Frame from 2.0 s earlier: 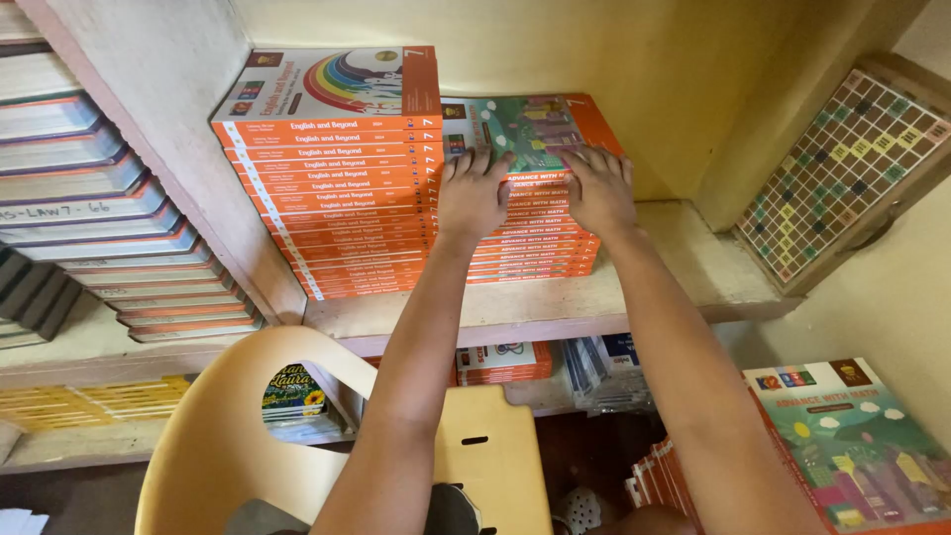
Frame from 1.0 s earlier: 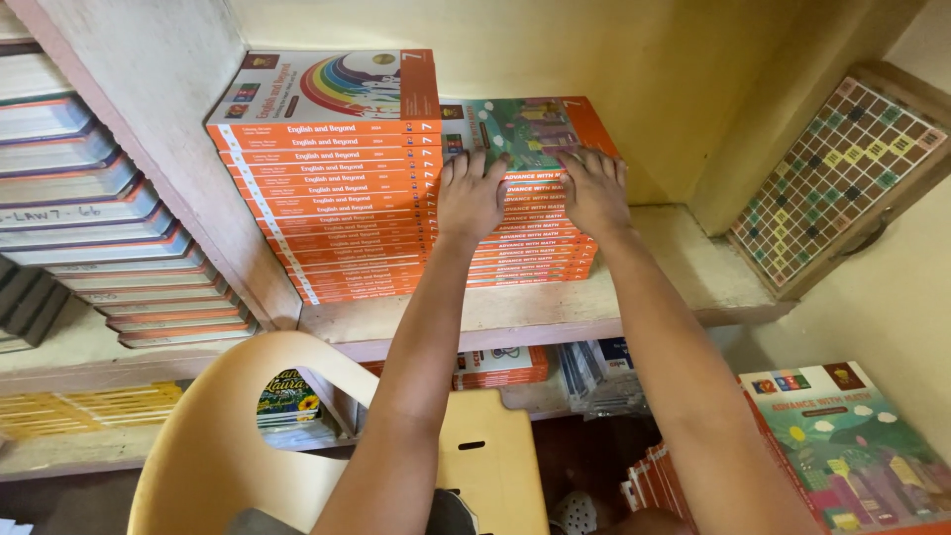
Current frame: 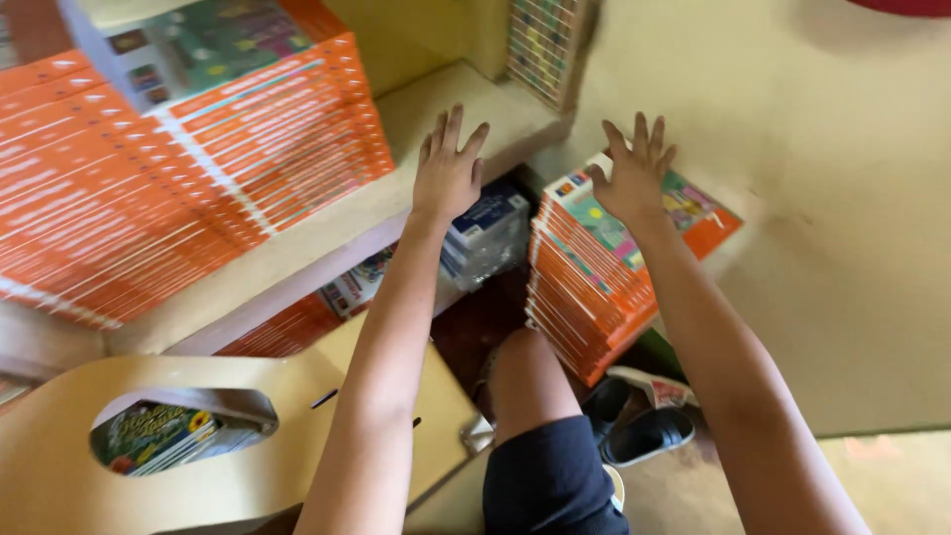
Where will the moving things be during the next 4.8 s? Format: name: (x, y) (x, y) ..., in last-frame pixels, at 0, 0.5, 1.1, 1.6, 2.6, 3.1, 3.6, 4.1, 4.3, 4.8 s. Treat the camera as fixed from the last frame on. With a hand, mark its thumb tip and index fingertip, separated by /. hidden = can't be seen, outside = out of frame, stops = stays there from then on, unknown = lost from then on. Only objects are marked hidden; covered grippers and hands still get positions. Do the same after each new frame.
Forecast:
stack of teal and orange Advance with Math textbooks: (642, 220) (642, 220) (708, 203) (719, 212) (684, 257) (594, 330) (295, 455) (298, 495) stops
left hand: (479, 162)/(488, 125) (545, 192)/(554, 158) (586, 195)/(561, 194) (601, 210)/(568, 211) (579, 244)/(575, 268) (484, 310)/(482, 311) (197, 491)/(221, 479) (255, 527)/(274, 515) (262, 524)/(279, 510) (242, 511)/(275, 493)
right hand: (592, 170)/(606, 122) (632, 229)/(674, 183) (707, 256)/(678, 264) (725, 264)/(686, 275) (728, 287)/(702, 282) (658, 326)/(644, 321) (391, 394)/(390, 394) (376, 420)/(386, 424) (381, 434)/(394, 433) (394, 418)/(410, 413)

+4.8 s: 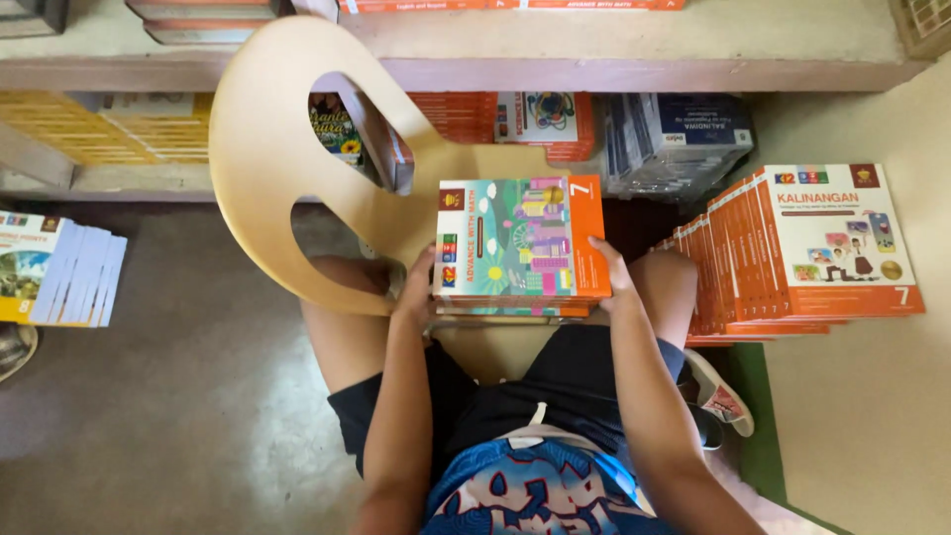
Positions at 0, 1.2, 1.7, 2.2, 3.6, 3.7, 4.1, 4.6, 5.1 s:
round dark gray cleaning rag: hidden hidden (402, 214) (438, 184) (485, 215) (484, 215) (462, 201) (461, 205) (462, 210)
left hand: (439, 238)/(449, 246) (439, 250)/(438, 260) (380, 216)/(385, 217) (394, 176)/(393, 178) (525, 223)/(514, 193) (523, 221)/(510, 192) (485, 201)/(453, 179) (496, 208)/(452, 183) (504, 219)/(473, 189)
right hand: (579, 234)/(573, 244) (587, 234)/(581, 236) (590, 235)/(588, 233) (570, 229)/(572, 228) (530, 235)/(534, 199) (528, 235)/(531, 200) (536, 233)/(549, 194) (548, 225)/(579, 189) (540, 227)/(552, 193)

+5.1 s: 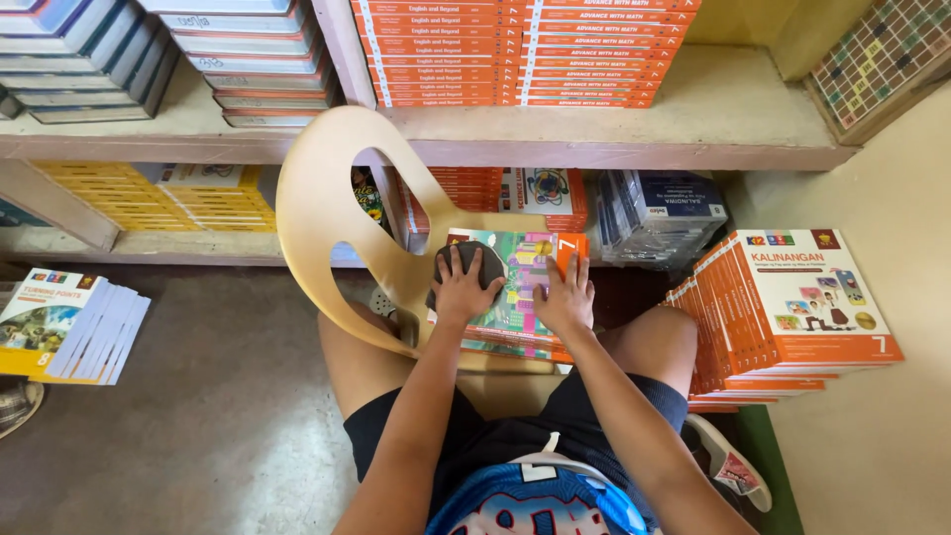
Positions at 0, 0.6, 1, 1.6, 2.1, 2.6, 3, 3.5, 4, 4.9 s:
round dark gray cleaning rag: (468, 272) (466, 274) (467, 274) (468, 273) (472, 282) (476, 300) (472, 259) (468, 287) (468, 297) (545, 259)
left hand: (503, 279)/(478, 251) (504, 282)/(478, 254) (503, 281)/(479, 253) (503, 280)/(480, 253) (511, 290)/(493, 258) (515, 306)/(501, 278) (503, 256)/(490, 234) (500, 291)/(487, 264) (502, 300)/(487, 272) (571, 266)/(572, 238)
right hand: (536, 288)/(548, 260) (530, 293)/(538, 264) (530, 293)/(538, 264) (532, 293)/(539, 264) (531, 293)/(539, 265) (536, 290)/(538, 262) (533, 296)/(534, 268) (537, 294)/(533, 268) (538, 293)/(532, 272) (557, 278)/(571, 248)

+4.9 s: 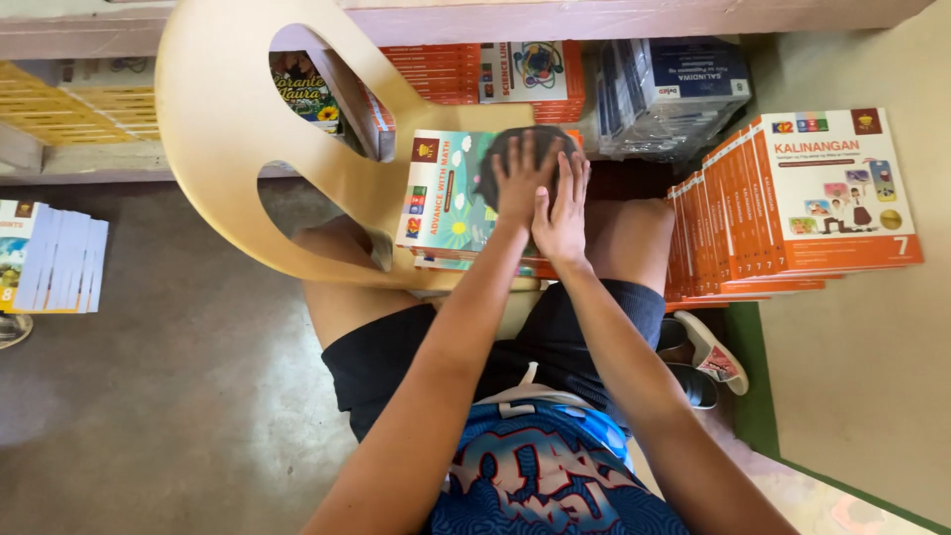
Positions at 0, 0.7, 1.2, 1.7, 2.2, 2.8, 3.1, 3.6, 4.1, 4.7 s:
round dark gray cleaning rag: (528, 168) (439, 166) (438, 226) (512, 229) (451, 235) (439, 170) (454, 173) (506, 211) (509, 223) (529, 186)
left hand: (558, 176)/(560, 141) (470, 170)/(455, 140) (481, 241)/(467, 201) (554, 269)/(556, 236) (487, 254)/(484, 214) (470, 170)/(454, 141) (491, 174)/(474, 145) (528, 226)/(540, 187) (464, 192)/(453, 167) (467, 196)/(457, 169)
right hand: (541, 193)/(558, 155) (532, 203)/(530, 172) (546, 192)/(536, 167) (539, 181)/(534, 169) (525, 192)/(532, 173) (520, 216)/(524, 183) (529, 209)/(529, 175) (531, 203)/(535, 170) (501, 238)/(503, 205) (509, 197)/(534, 155)

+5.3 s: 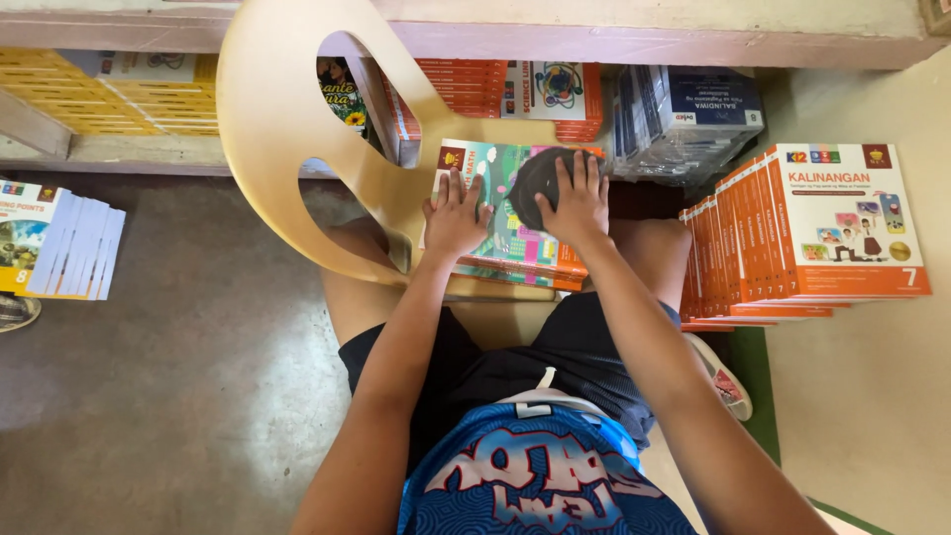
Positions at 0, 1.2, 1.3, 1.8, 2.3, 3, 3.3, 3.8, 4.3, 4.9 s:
round dark gray cleaning rag: (553, 189) (538, 251) (545, 252) (558, 200) (560, 202) (562, 205) (565, 194) (563, 210) (530, 260) (549, 261)
left hand: (489, 206)/(479, 179) (488, 207)/(480, 181) (488, 208)/(479, 182) (496, 217)/(487, 184) (475, 194)/(450, 168) (477, 211)/(448, 190) (500, 227)/(483, 196) (491, 221)/(484, 194) stops
right hand: (538, 197)/(559, 161) (515, 268)/(519, 228) (526, 263)/(535, 224) (544, 207)/(562, 174) (545, 211)/(567, 175) (550, 214)/(565, 179) (548, 200)/(560, 160) (538, 213)/(557, 176) (495, 283)/(504, 233) (517, 277)/(521, 235)

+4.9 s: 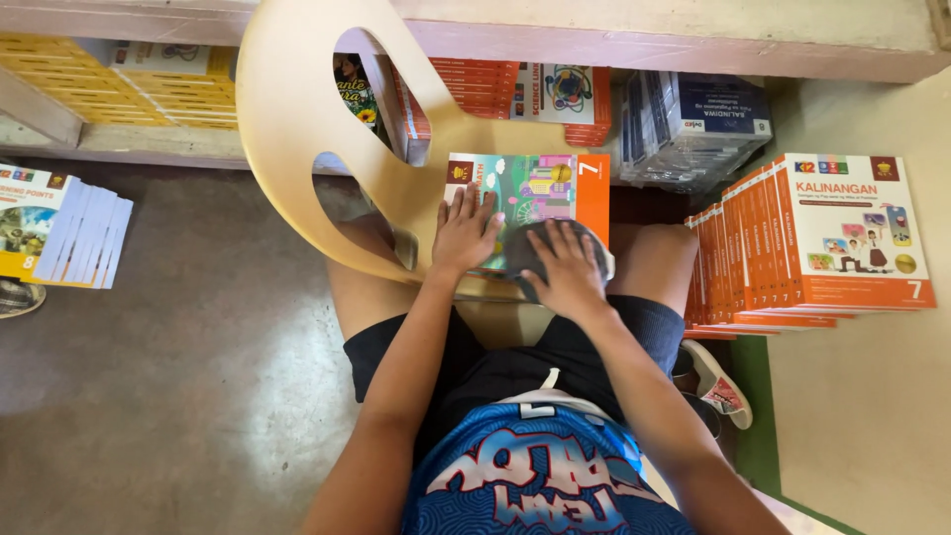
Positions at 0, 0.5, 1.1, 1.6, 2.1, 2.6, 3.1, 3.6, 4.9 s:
round dark gray cleaning rag: (557, 260) (574, 234) (579, 179) (577, 229) (524, 255) (537, 262) (572, 212) (573, 200) (528, 265)
right hand: (525, 275)/(529, 233) (548, 237)/(564, 202) (556, 179)/(577, 147) (550, 235)/(572, 197) (490, 281)/(497, 231) (506, 278)/(513, 234) (543, 218)/(561, 181) (543, 203)/(559, 168) (503, 290)/(502, 247)

